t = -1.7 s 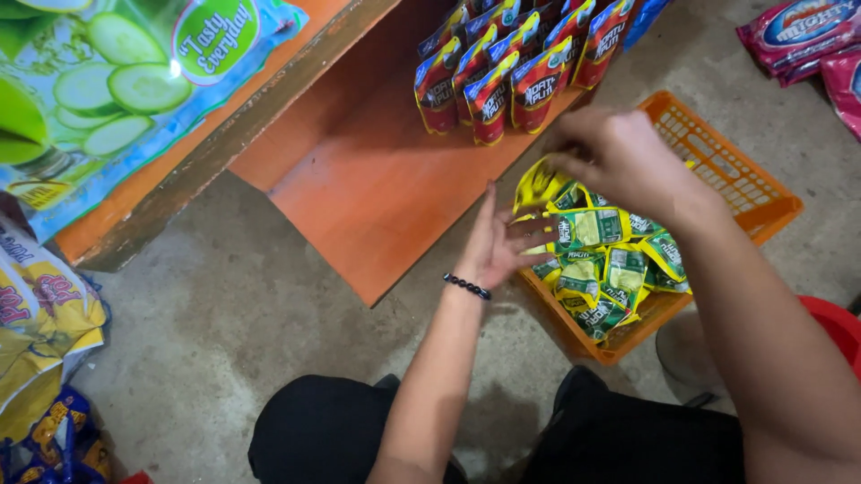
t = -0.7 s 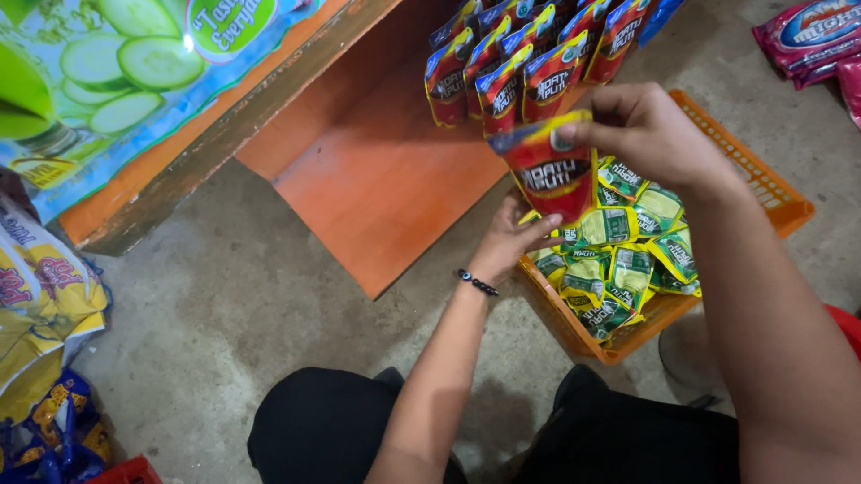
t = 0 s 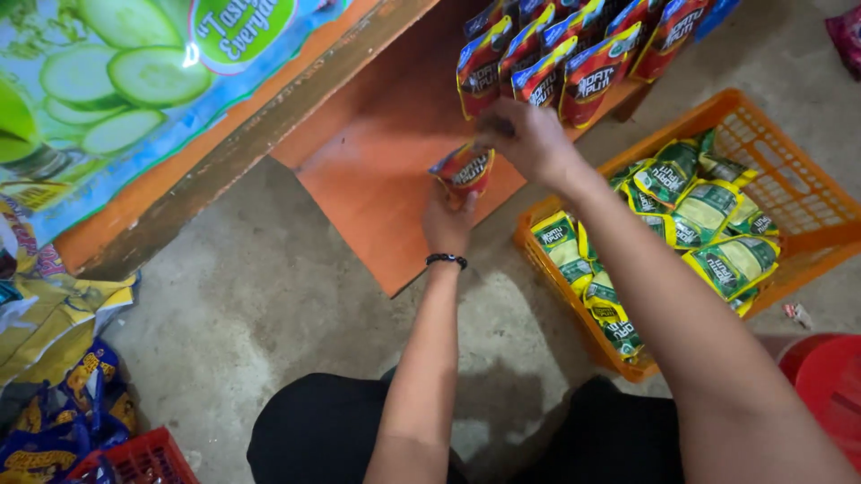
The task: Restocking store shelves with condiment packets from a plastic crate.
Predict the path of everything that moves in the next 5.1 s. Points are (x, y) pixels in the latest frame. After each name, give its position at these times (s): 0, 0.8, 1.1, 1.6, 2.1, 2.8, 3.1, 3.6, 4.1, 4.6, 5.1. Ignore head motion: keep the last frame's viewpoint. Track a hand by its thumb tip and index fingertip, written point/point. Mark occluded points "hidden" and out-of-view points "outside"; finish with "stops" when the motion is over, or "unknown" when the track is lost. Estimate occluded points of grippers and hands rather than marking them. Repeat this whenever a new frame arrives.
red Datu Puti pouch: (465, 172) (452, 137) (447, 130) (454, 119) (452, 111) (450, 108) (452, 107) (452, 101) (455, 104) (465, 94) (472, 93)
left hand: (474, 190)/(450, 173) (459, 164)/(438, 155) (455, 156)/(439, 148) (460, 141)/(446, 139) (465, 134)/(451, 135) (466, 132)/(448, 131) (467, 131)/(447, 127) (464, 131)/(445, 128) (464, 130)/(443, 131) (468, 125)/(446, 117) (454, 173)/(423, 154)
right hand: (483, 135)/(481, 126) (467, 167)/(477, 138) (465, 166)/(474, 132) (470, 162)/(485, 128) (470, 155)/(483, 122) (465, 153)/(478, 125) (467, 153)/(478, 125) (470, 149)/(477, 125) (469, 149)/(478, 124) (473, 147)/(483, 118) (499, 155)/(504, 138)

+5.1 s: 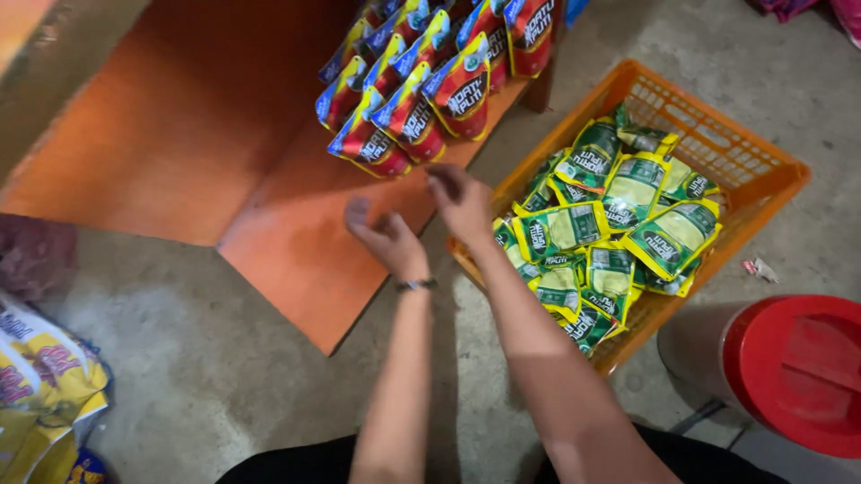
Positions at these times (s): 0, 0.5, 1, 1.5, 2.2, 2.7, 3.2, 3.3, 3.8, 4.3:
red Datu Puti pouch: hidden hidden (582, 159) (584, 154) (478, 196) (446, 160) (479, 180) (479, 170) (452, 157) (509, 148)
green Datu Puti pouch: (591, 155) (593, 152) (535, 232) (520, 257) stops
left hand: (393, 210)/(358, 199) (539, 270)/(529, 240) (517, 263)/(511, 234) (523, 267)/(517, 236) (483, 197)/(473, 168) (482, 201)/(489, 165) (448, 229)/(442, 158) (440, 200)/(439, 162) (403, 198)/(412, 187) (487, 225)/(486, 201)
right hand: (431, 182)/(432, 164) (573, 181)/(581, 154) (533, 273)/(531, 270) (577, 194)/(578, 186) (559, 199)/(529, 184) (448, 79)/(461, 68) (522, 115)/(507, 129) (521, 107)/(498, 121) (511, 73)/(495, 91) (539, 54)/(553, 75)

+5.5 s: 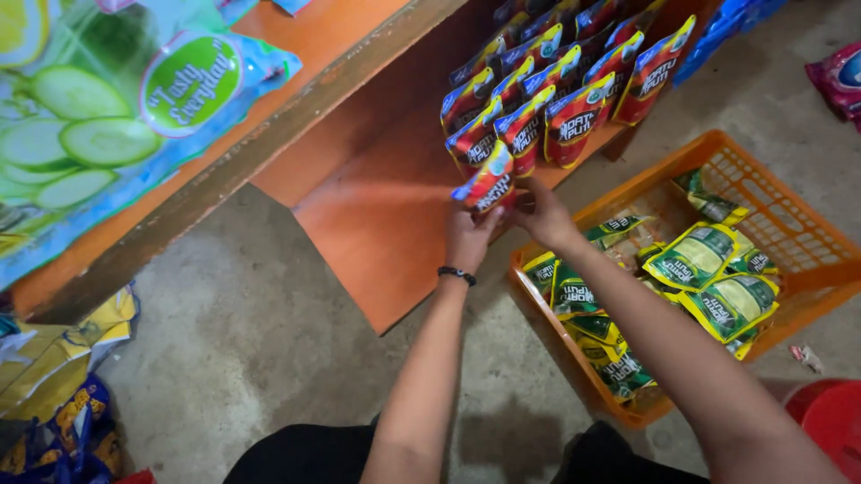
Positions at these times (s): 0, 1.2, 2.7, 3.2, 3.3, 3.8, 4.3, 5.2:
red Datu Puti pouch: (487, 184) (515, 169) (526, 166) stops
green Datu Puti pouch: (573, 289) (573, 289) (573, 289) (573, 289) (573, 289) (598, 259) (502, 216) (399, 257)
left hand: (502, 208)/(492, 192) (514, 195)/(493, 174) (512, 208)/(471, 184) (572, 325)/(576, 300) (561, 311)/(564, 303) (584, 254)/(578, 246) (468, 164)/(463, 154) (364, 195)/(446, 202)
right hand: (504, 211)/(507, 182) (523, 196)/(537, 157) (585, 150)/(588, 137) (629, 240)/(614, 223) (620, 233)/(630, 230) (699, 130)/(594, 181) (532, 253)/(505, 215) (434, 270)/(412, 226)

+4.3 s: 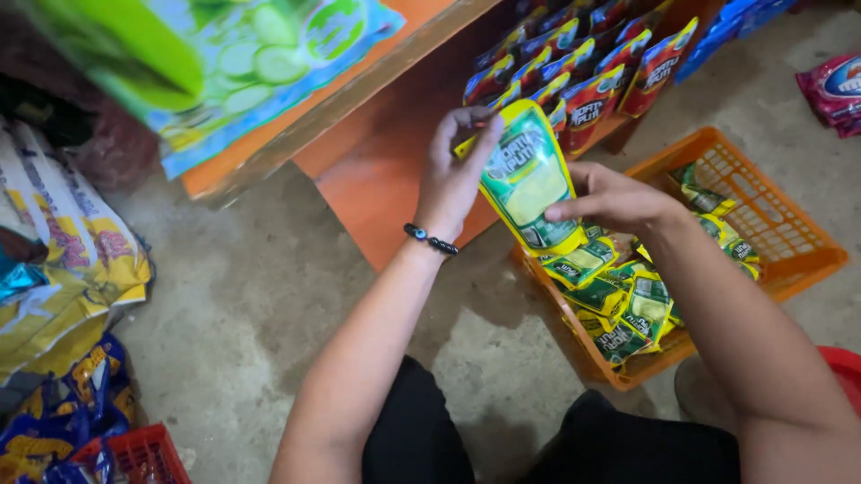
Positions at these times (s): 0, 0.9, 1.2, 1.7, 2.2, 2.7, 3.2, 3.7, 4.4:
green Datu Puti pouch: (525, 177) (429, 207) (428, 207) (426, 206) (445, 201) (457, 193) (467, 182) (470, 175) (482, 144)
left hand: (496, 126)/(490, 119) (395, 153)/(470, 165) (387, 168)/(451, 173) (402, 177)/(436, 174) (429, 163)/(453, 148) (415, 167)/(439, 156) (438, 174)/(434, 159) (457, 166)/(450, 150) (477, 183)/(471, 145)
right hand: (548, 217)/(522, 184) (463, 217)/(443, 179) (456, 220)/(464, 185) (436, 210)/(448, 196) (441, 180)/(455, 150) (453, 202)/(474, 163) (489, 173)/(495, 152) (497, 166)/(480, 174) (504, 165)/(482, 161)

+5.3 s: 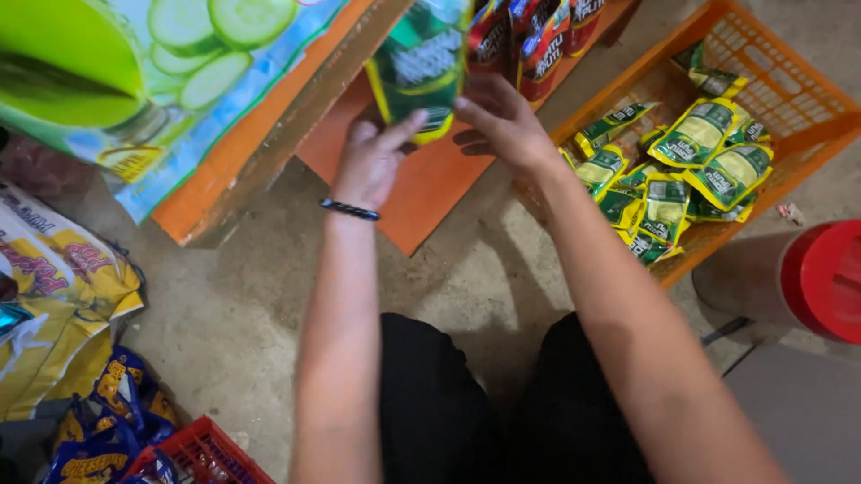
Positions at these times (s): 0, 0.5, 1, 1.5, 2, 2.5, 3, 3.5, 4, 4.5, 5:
green Datu Puti pouch: (421, 62) (417, 136) (418, 155) (398, 150) (344, 123) (327, 124) (326, 114) (325, 102) stops
orange plastic crate: (686, 145) (686, 145) (686, 145) (686, 145) (686, 145) (686, 145) (686, 145) (686, 145) (686, 145) (686, 145) (723, 153)
left hand: (419, 115)/(419, 90) (438, 173)/(433, 158) (429, 179)/(420, 170) (403, 178)/(396, 170) (347, 140)/(338, 134) (343, 139)/(331, 143) (336, 125)/(324, 125) (345, 123)/(325, 118) (348, 133)/(329, 125) (434, 174)/(414, 184) (575, 229)/(571, 220)
right hand: (460, 102)/(462, 87) (464, 144)/(458, 142) (450, 140)/(441, 126) (424, 153)/(420, 131) (372, 140)/(365, 104) (361, 132)/(351, 97) (360, 133)/(354, 89) (360, 127)/(360, 81) (367, 129)/(363, 89) (499, 160)/(500, 155) (622, 249)/(619, 228)

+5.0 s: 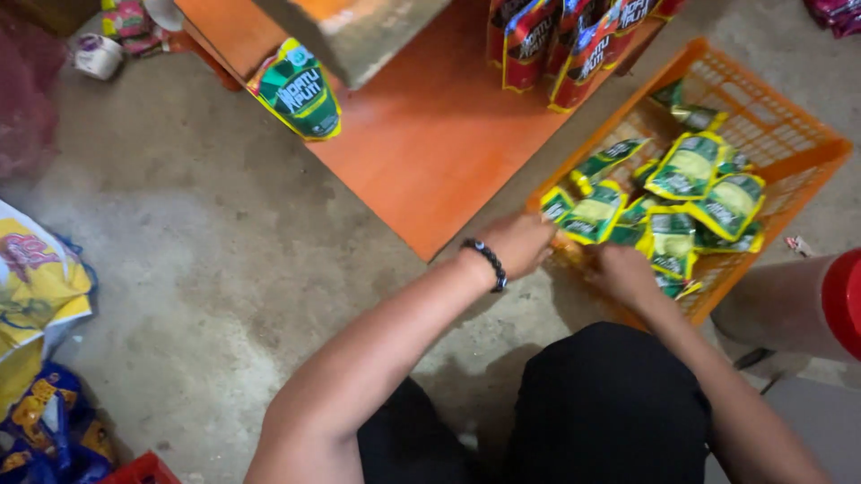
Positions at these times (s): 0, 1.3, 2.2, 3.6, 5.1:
green Datu Puti pouch: (593, 212) (536, 187) (437, 167) (370, 140) (374, 118)
orange plastic crate: (686, 186) (620, 215) stops
left hand: (543, 250)/(540, 241) (535, 202)/(535, 176) (419, 157)/(434, 153) (385, 160)/(350, 151) (373, 160)/(348, 150)
right hand: (588, 274)/(586, 254) (569, 160)/(552, 155) (419, 97)/(430, 84) (399, 170)/(394, 159) (382, 151)/(374, 128)

